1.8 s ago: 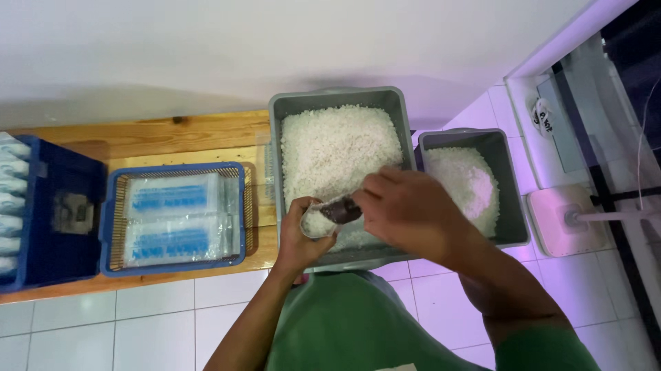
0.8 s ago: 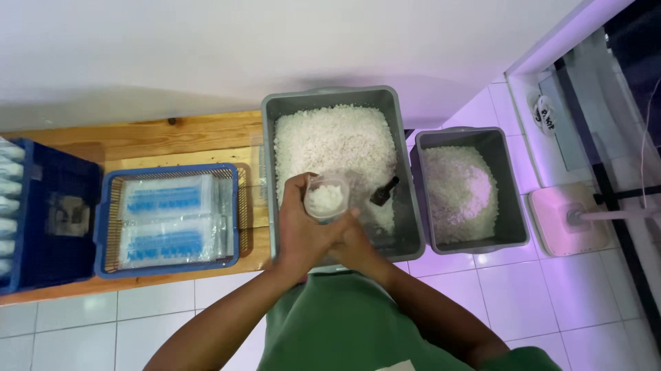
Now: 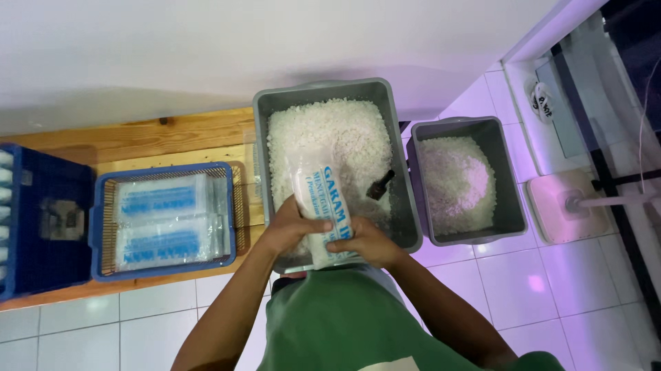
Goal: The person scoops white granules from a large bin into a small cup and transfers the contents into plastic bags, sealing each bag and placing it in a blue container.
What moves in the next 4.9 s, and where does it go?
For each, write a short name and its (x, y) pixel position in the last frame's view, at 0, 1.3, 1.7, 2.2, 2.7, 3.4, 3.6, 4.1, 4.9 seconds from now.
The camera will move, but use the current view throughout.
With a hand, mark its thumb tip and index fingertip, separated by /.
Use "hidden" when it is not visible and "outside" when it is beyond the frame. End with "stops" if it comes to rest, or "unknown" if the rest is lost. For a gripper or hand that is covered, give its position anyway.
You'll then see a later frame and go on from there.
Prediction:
clear plastic bag with blue print: (322, 206) (318, 218) (317, 218) (320, 215) (324, 212) (324, 217) (325, 218) (327, 227) (328, 227)
left hand: (334, 227)/(332, 200) (322, 216)/(315, 197) (320, 217)/(314, 196) (328, 219)/(325, 200) (332, 216)/(330, 204) (330, 202)/(326, 192) (331, 196)/(323, 186) (324, 185)/(320, 185) (317, 177)/(314, 191)
right hand: (321, 245)/(318, 231) (351, 214)/(353, 195) (346, 221)/(349, 193) (322, 243)/(314, 222) (324, 224)/(316, 227) (319, 234)/(315, 226) (318, 229)/(316, 227) (320, 233)/(317, 232) (319, 234)/(317, 235)

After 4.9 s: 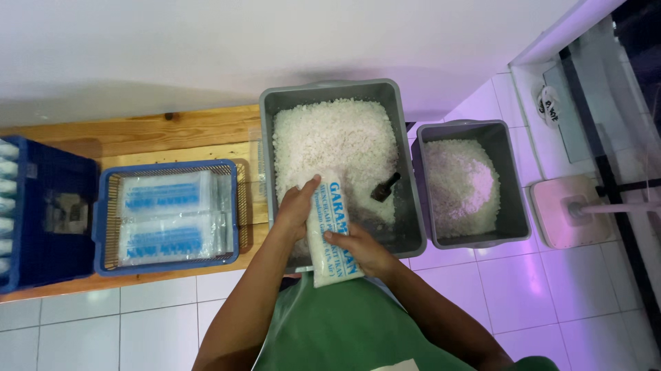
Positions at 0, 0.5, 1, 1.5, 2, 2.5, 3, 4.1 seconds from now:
clear plastic bag with blue print: (332, 227) (332, 228) (333, 225) (345, 210) (330, 213) (327, 233) (334, 221) (283, 230)
left hand: (322, 176)/(319, 190) (339, 191)/(328, 194) (339, 189)/(326, 189) (355, 232)/(342, 191) (342, 230)/(336, 206) (343, 241)/(341, 222) (344, 233)/(337, 209) (295, 245)/(290, 221)
right hand: (323, 233)/(320, 234) (327, 234)/(321, 233) (327, 233)/(321, 231) (350, 227)/(341, 203) (364, 218)/(345, 182) (332, 230)/(321, 220) (352, 205)/(369, 206) (316, 217)/(310, 204)

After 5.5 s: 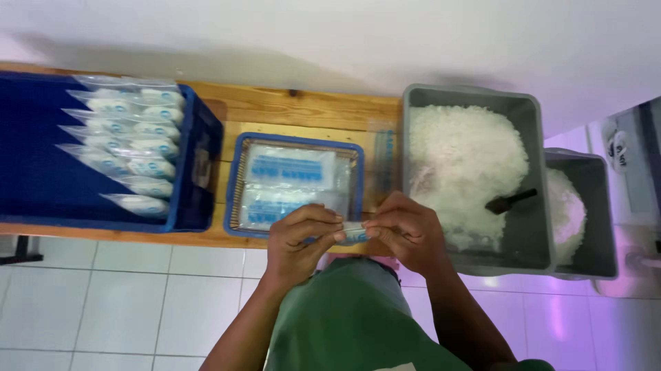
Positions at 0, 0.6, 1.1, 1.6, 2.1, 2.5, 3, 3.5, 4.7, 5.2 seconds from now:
clear plastic bag with blue print: (352, 233) (286, 219) (249, 206) (107, 204) (102, 182) (145, 190) (149, 190) (117, 188) (106, 183) (106, 183)
clear plastic bag with blue print: (284, 206) (284, 206) (284, 206) (284, 206) (284, 206) (284, 206) (284, 206) (284, 206) (288, 211) (305, 210)
left hand: (344, 234)/(341, 229) (237, 209)/(233, 207) (189, 194)/(183, 194) outside (15, 168)/outside (93, 178)/(86, 174) (97, 176)/(88, 172) (76, 170)/(72, 168) (252, 209)/(248, 213) (300, 228)/(306, 204)
right hand: (364, 229)/(364, 225) (308, 203)/(301, 208) (222, 206)/(230, 190) (29, 191)/(37, 184) (21, 159)/(23, 159) (92, 174)/(98, 174) (104, 174)/(106, 171) (154, 184)/(157, 186) (336, 212)/(347, 196) (345, 207)/(358, 193)

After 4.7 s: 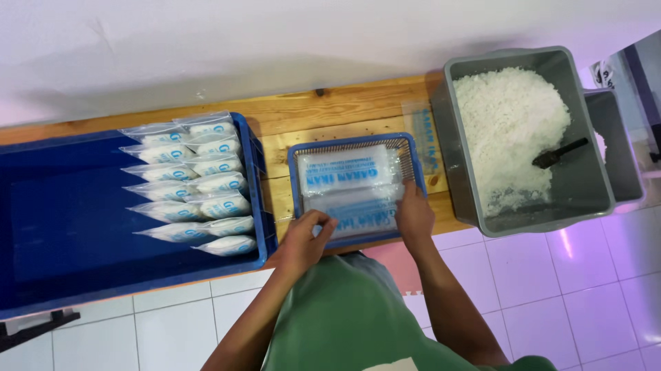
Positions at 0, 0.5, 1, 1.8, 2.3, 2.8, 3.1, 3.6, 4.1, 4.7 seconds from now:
small black scoop: (556, 155) (556, 155) (556, 155) (556, 155) (556, 155) (542, 162) (529, 167) (518, 190) (527, 187) (623, 167)
clear plastic bag with blue print: (354, 213) (376, 209) (477, 192) (485, 191) (532, 186) (562, 184) (558, 181) (552, 187) (555, 187) (575, 180)
left hand: (335, 222)/(331, 226) (385, 229)/(386, 204) (496, 220)/(490, 162) (511, 223)/(533, 178) (547, 201)/(545, 160) (594, 195)/(562, 139) (592, 190)/(562, 147) (590, 204)/(549, 151) (592, 201)/(562, 164) (602, 190)/(585, 159)
right hand: (398, 203)/(405, 185) (415, 197)/(423, 180) (482, 189)/(486, 171) (510, 204)/(512, 185) (579, 177)/(576, 160) (562, 153)/(568, 157) (545, 168)/(547, 178) (540, 188)/(543, 188) (559, 184)/(548, 183) outside

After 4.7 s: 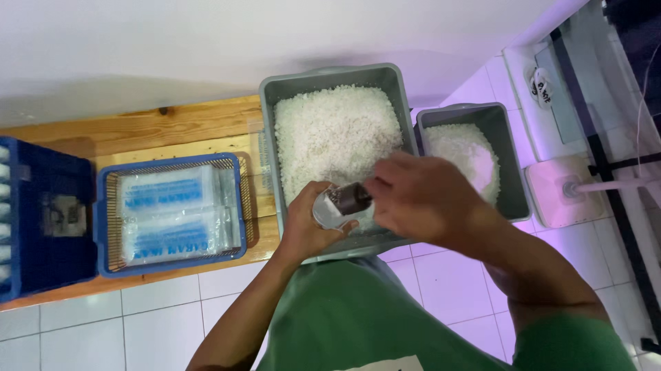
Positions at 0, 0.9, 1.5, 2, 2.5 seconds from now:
small black scoop: (351, 198) (355, 221) (376, 194) (352, 192) (377, 184)
clear plastic bag with blue print: (330, 209) (301, 212) (318, 217) (334, 206) (308, 212)
left hand: (352, 221)/(335, 187) (332, 225)/(306, 190) (342, 225)/(320, 198) (358, 213)/(339, 187) (330, 217)/(308, 192)
right hand: (379, 202)/(385, 196) (371, 221)/(372, 219) (400, 189)/(394, 178) (379, 189)/(381, 185) (398, 186)/(400, 178)

